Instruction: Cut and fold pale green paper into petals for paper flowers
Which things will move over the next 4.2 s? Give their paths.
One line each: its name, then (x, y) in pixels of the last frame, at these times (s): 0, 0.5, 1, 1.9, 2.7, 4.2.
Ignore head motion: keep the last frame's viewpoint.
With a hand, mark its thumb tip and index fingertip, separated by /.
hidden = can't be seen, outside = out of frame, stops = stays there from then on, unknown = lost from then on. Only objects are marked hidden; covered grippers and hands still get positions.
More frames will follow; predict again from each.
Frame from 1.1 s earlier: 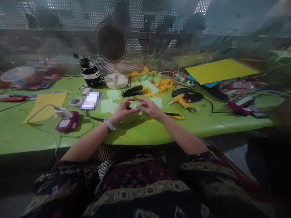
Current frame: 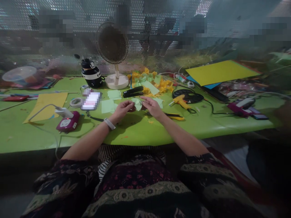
left hand: (136, 104)/(134, 106) (138, 107)/(138, 107) (139, 112)/(141, 104) (136, 107)/(135, 103) (135, 108)/(136, 103) (136, 108)/(138, 103)
right hand: (141, 103)/(138, 98) (138, 111)/(137, 99) (137, 110)/(137, 100) (140, 107)/(137, 102) (141, 107)/(137, 102) (140, 106)/(137, 105)

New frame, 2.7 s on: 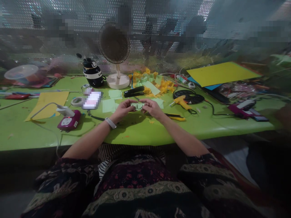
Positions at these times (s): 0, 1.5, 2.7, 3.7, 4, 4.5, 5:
left hand: (136, 108)/(137, 103) (137, 108)/(139, 102) (136, 107)/(136, 100) (137, 105)/(135, 97) (137, 105)/(135, 99) (132, 100)/(134, 96) (137, 105)/(136, 103)
right hand: (142, 107)/(138, 102) (141, 106)/(138, 105) (139, 110)/(134, 103) (142, 100)/(142, 105) (137, 105)/(141, 109) (140, 102)/(141, 108) (140, 103)/(140, 107)

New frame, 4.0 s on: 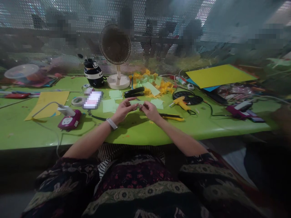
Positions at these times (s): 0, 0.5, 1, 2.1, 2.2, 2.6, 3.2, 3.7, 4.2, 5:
left hand: (137, 105)/(136, 99) (133, 100)/(134, 96) (137, 105)/(137, 103) (132, 102)/(134, 98) (132, 102)/(133, 98) (132, 101)/(134, 99) (135, 105)/(135, 99) (136, 105)/(136, 104) (137, 106)/(137, 104) (134, 107)/(137, 103)
right hand: (138, 105)/(141, 109) (141, 102)/(141, 108) (141, 103)/(140, 108) (144, 103)/(143, 105) (144, 103)/(143, 105) (144, 103)/(143, 105) (144, 103)/(143, 105) (145, 101)/(143, 107) (144, 102)/(143, 108) (142, 107)/(138, 104)

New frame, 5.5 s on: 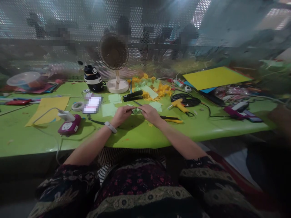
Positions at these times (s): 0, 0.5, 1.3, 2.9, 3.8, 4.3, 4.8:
left hand: (131, 111)/(136, 109) (132, 112)/(136, 110) (134, 111)/(133, 115) (141, 119)/(138, 102) (145, 122)/(138, 101) (143, 123)/(140, 105) (135, 113)/(135, 103)
right hand: (142, 110)/(136, 108) (141, 111)/(136, 110) (138, 111)/(136, 112) (131, 119)/(133, 100) (134, 115)/(135, 98) (132, 115)/(133, 101) (137, 109)/(133, 106)

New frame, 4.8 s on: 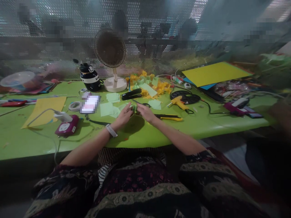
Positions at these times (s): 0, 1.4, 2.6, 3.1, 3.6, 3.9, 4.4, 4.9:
folded pale green paper flower: (134, 108) (135, 109) (135, 108) (135, 108) (133, 108) (130, 114) stops
left hand: (134, 112)/(134, 101) (134, 110)/(133, 106) (136, 108)/(133, 109) (134, 108)/(131, 111) (131, 107)/(129, 110) (118, 97)/(119, 100) (122, 111)/(119, 108) (122, 101)/(117, 99)
right hand: (135, 107)/(132, 105) (135, 109)/(135, 103) (136, 107)/(138, 105) (137, 108)/(137, 105) (138, 107)/(138, 106) (136, 110)/(137, 110) (143, 105)/(141, 105) (143, 108)/(146, 107)

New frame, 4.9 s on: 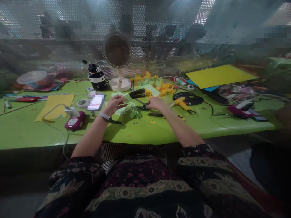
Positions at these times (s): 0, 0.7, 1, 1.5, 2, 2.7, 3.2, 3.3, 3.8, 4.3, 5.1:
pale green paper square: (126, 97) (127, 100) (129, 99) (131, 101) (128, 99) stops
left hand: (127, 100)/(122, 98) (129, 101)/(124, 100) (130, 102)/(127, 100) (134, 104)/(131, 103) (133, 101)/(132, 101) stops
right hand: (147, 107)/(150, 107) (149, 109)/(150, 108) (149, 106)/(151, 107) (141, 109)/(145, 107) stops

